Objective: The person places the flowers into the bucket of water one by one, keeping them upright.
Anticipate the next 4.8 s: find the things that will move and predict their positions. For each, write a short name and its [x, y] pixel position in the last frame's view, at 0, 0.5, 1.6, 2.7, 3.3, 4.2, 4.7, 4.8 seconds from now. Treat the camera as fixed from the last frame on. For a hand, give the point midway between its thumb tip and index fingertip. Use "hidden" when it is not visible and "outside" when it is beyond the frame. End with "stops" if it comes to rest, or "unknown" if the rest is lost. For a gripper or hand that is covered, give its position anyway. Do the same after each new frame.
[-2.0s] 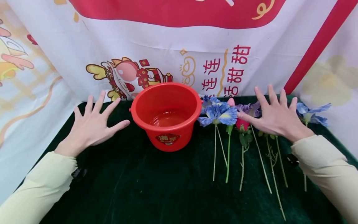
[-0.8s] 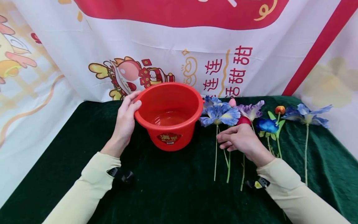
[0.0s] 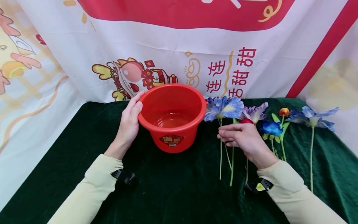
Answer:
blue iris flower: [222, 114] [232, 93] [204, 63] [161, 80] [163, 86] stops
left hand: [140, 95] [140, 95] [140, 96] [139, 99] [138, 99] [140, 107] stops
right hand: [217, 130] [223, 109] [193, 76] [167, 97] [167, 99] [221, 95] [225, 107] [226, 108]

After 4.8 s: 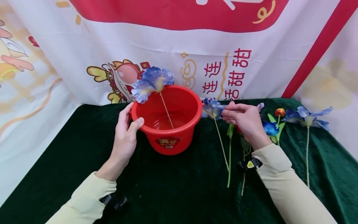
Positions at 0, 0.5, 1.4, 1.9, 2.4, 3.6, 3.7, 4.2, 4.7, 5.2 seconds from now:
blue iris flower: [213, 112] [213, 112] [213, 112] [209, 111] [208, 104] [205, 90] [204, 89] [195, 89] [194, 87] [191, 86]
right hand: [222, 109] [221, 113] [215, 124] [214, 127] [212, 120] [209, 105] [209, 104] [204, 105] stops

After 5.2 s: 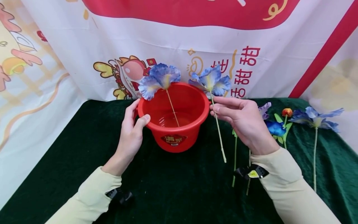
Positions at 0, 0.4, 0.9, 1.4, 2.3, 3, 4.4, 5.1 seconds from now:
blue iris flower: [210, 86] [203, 80] [195, 67] [188, 63] [180, 67] [181, 72] [183, 75] [183, 75]
right hand: [210, 101] [205, 95] [194, 81] [184, 77] [179, 87] [179, 90] [233, 108] [234, 127]

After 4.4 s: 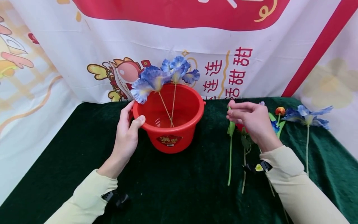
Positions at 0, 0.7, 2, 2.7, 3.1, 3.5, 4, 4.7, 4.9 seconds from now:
pink tulip: [231, 133] [231, 132] [228, 134] [228, 134] [227, 130] [226, 125] [225, 120] [223, 116] [222, 111]
right hand: [227, 107] [229, 127] [225, 133] [226, 133] [225, 132] [223, 126] [223, 121] [221, 117] [220, 111]

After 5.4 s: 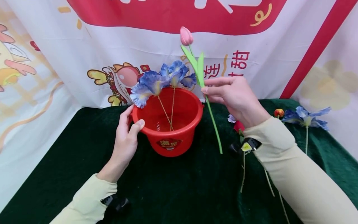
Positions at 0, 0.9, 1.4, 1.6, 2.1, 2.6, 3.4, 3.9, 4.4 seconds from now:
pink tulip: [202, 86] [163, 62] [150, 63] [144, 75] [142, 99] [150, 108] stops
right hand: [200, 84] [160, 63] [148, 65] [143, 77] [143, 101] [150, 109] [161, 106] [215, 100] [242, 116]

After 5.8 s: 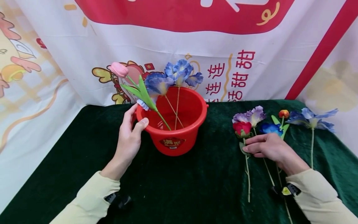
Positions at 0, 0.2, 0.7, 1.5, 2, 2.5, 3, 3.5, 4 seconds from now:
red rose: [243, 134] [244, 133] [243, 132] [242, 126] [242, 124] [240, 124] [238, 108] [225, 74] [210, 53]
right hand: [242, 144] [243, 143] [243, 143] [242, 137] [240, 135] [238, 135] [234, 120] [219, 86] [202, 64]

